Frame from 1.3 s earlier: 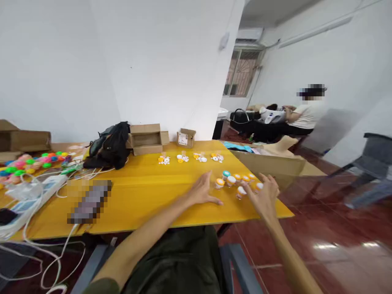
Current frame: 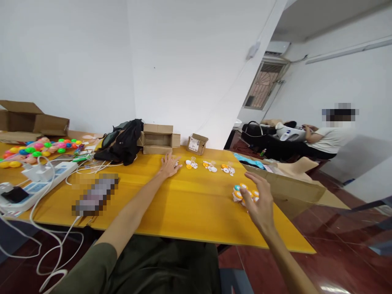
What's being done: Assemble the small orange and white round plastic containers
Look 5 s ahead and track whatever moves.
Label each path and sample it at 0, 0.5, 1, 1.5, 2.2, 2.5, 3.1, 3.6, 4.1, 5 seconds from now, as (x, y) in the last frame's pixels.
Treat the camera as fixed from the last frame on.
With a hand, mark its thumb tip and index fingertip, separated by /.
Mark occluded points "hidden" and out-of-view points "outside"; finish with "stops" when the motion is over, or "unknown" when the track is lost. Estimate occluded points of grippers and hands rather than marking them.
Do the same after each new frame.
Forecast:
left hand: (180, 166)/(179, 159) (178, 171)/(180, 170) (178, 194)/(181, 185) (169, 183)/(170, 181) (167, 186)/(170, 180) (157, 175)/(162, 174) (165, 182)/(169, 180) (165, 184)/(171, 182) (162, 190)/(171, 184) (160, 188)/(163, 188)
right hand: (241, 187)/(241, 176) (194, 182)/(194, 175) (177, 175)/(174, 175) (172, 182)/(172, 180) (174, 191)/(172, 192) (174, 191)/(172, 190) (183, 182)/(179, 180) (182, 179)/(178, 177) (175, 186)/(171, 189) (177, 184)/(172, 187)

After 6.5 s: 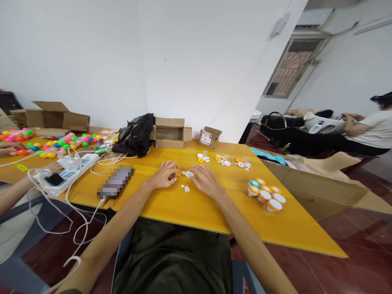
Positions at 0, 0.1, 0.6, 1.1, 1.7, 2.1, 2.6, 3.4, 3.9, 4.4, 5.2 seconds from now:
white round plastic base: (189, 174) (192, 172) (198, 168) (191, 179) (192, 183) (192, 183) (191, 185) stops
small white printed insert: (187, 189) (187, 189) (187, 189) (187, 189) (187, 189) (186, 188) (180, 177) stops
left hand: (174, 179)/(176, 180) (175, 178)/(177, 180) (191, 183)/(192, 185) (183, 175)/(184, 174) (189, 195)/(188, 186) (189, 194)/(188, 189) (182, 181)/(180, 179) (167, 173)/(167, 174) (167, 174)/(167, 174) (167, 173)/(167, 175) (171, 175)/(168, 177)
right hand: (188, 176)/(187, 175) (191, 174)/(189, 173) (196, 170)/(196, 168) (190, 182)/(188, 179) (189, 185)/(187, 183) (189, 185)/(187, 184) (189, 188)/(189, 185) (190, 178)/(188, 181) (186, 181)/(184, 184) (181, 186)/(180, 189) (189, 176)/(186, 180)

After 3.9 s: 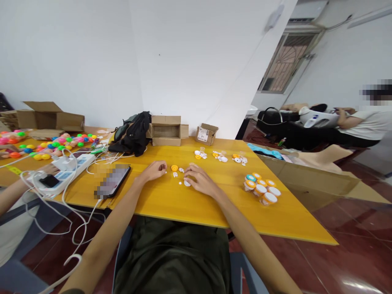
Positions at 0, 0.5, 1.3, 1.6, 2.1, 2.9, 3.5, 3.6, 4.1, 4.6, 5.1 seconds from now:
left hand: (164, 172)/(165, 172) (164, 172)/(165, 173) (168, 173)/(166, 175) (168, 173)/(166, 175) (169, 174)/(167, 175) (168, 168)/(168, 171) (173, 167)/(171, 170) (174, 169)/(172, 170) (179, 173)/(178, 173) (187, 178)/(184, 181) (188, 185)/(187, 182)
right hand: (184, 179)/(182, 181) (178, 184)/(178, 187) (186, 174)/(183, 177) (187, 183)/(184, 183) (186, 185)/(183, 182) (178, 185)/(177, 188) (177, 186)/(178, 189) (178, 186)/(178, 189) (180, 183)/(181, 185) (188, 179)/(190, 180) (188, 180)/(188, 182)

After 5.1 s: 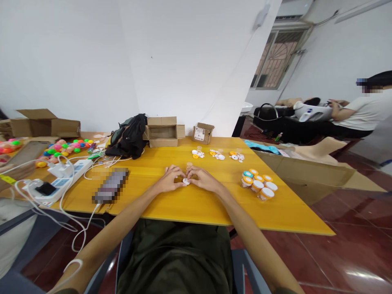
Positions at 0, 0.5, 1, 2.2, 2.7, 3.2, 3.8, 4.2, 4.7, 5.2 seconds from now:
small white printed insert: hidden hidden hidden hidden (178, 175) (180, 175) (184, 179) stops
left hand: (187, 185)/(186, 182) (188, 185)/(186, 182) (187, 185)/(185, 182) (177, 178)/(179, 181) (175, 177)/(178, 179) (177, 177)/(179, 179) (184, 179)/(183, 184) stops

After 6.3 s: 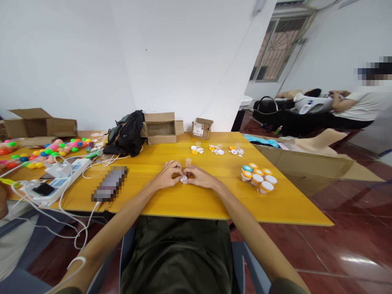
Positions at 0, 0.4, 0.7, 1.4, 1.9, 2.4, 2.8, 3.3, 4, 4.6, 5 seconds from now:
right hand: (182, 184)/(182, 180) (183, 181)/(182, 178) (187, 172)/(185, 173) (182, 172)/(179, 175) (183, 171)/(181, 175) (181, 175)/(181, 179) (183, 176)/(181, 180) (179, 177)/(180, 179) (180, 175)/(180, 179) (179, 176)/(180, 179) (187, 165)/(185, 169)

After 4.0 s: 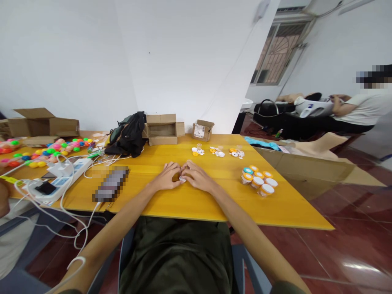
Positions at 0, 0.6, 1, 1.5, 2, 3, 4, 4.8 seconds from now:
orange round plastic lid: hidden hidden hidden hidden (172, 167) (183, 176) stops
left hand: (184, 181)/(181, 179) (184, 182)/(181, 179) (183, 182)/(182, 179) (178, 174)/(179, 170) (173, 170)/(176, 167) (184, 180)/(187, 177) (184, 182)/(187, 176) (184, 179)/(184, 173)
right hand: (181, 177)/(180, 180) (180, 178)/(181, 180) (188, 167)/(186, 170) (195, 165)/(191, 166) (193, 165)/(189, 166) (191, 165)/(189, 166) (192, 165)/(188, 165) (181, 177)/(182, 180)

